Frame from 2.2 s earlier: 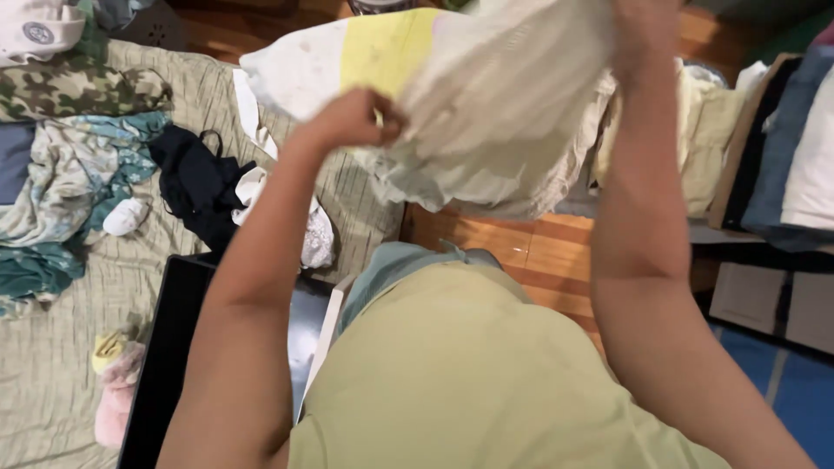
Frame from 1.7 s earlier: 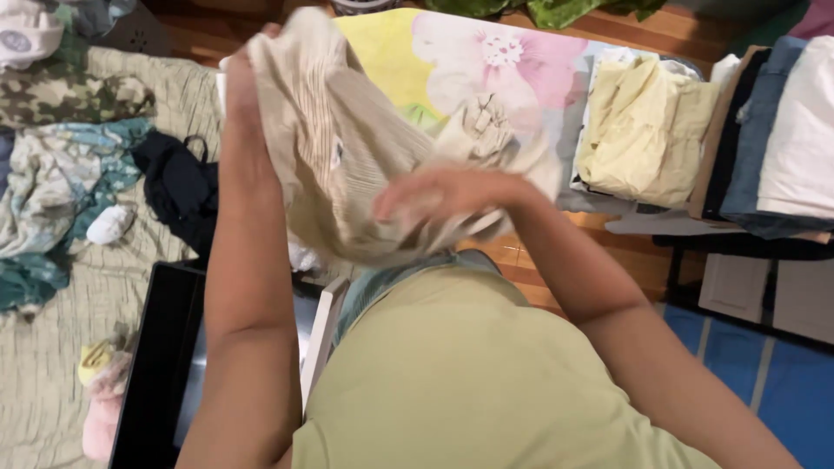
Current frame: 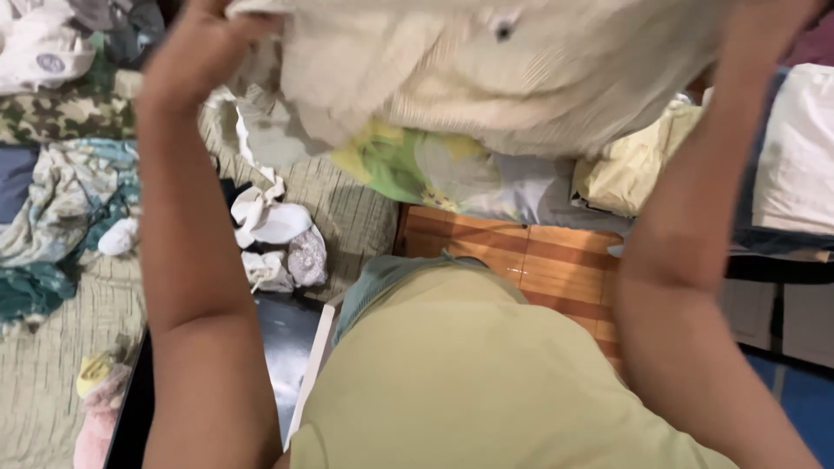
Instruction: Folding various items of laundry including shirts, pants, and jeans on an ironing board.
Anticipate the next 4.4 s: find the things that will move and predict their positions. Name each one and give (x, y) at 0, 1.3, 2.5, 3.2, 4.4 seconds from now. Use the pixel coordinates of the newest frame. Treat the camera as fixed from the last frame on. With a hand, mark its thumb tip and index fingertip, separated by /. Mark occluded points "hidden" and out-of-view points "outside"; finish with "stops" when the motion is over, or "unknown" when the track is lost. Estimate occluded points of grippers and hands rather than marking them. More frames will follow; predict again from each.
beige striped shirt: (482, 72) (447, 144) (475, 154) (478, 154) (457, 167)
left hand: (278, 29)/(282, 16) (490, 175)/(494, 132) (522, 151)/(495, 154) (525, 170)/(528, 155) (352, 138)/(360, 115)
right hand: (693, 20)/(701, 11) (408, 165)/(393, 155) (546, 162)/(554, 156) (551, 162)/(539, 161) (529, 144)/(527, 137)

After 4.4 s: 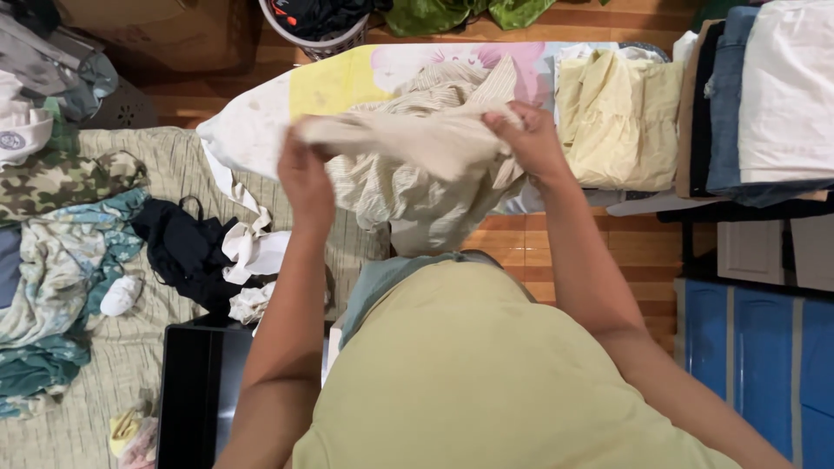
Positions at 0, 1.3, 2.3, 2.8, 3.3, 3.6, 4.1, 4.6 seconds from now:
beige striped shirt: (424, 154) (415, 149) (442, 177) (623, 244) (755, 253) (762, 220) (791, 173) outside
left hand: (312, 142)/(315, 118) (369, 132)/(376, 134) (488, 288)/(481, 271) (698, 227)/(730, 214) (828, 227)/outside outside outside outside
right hand: (492, 117)/(491, 112) (435, 161)/(432, 170) (488, 251)/(479, 247) (685, 263)/(693, 234) (779, 270)/(776, 265) (780, 254)/(786, 247) (764, 232)/(773, 221) outside

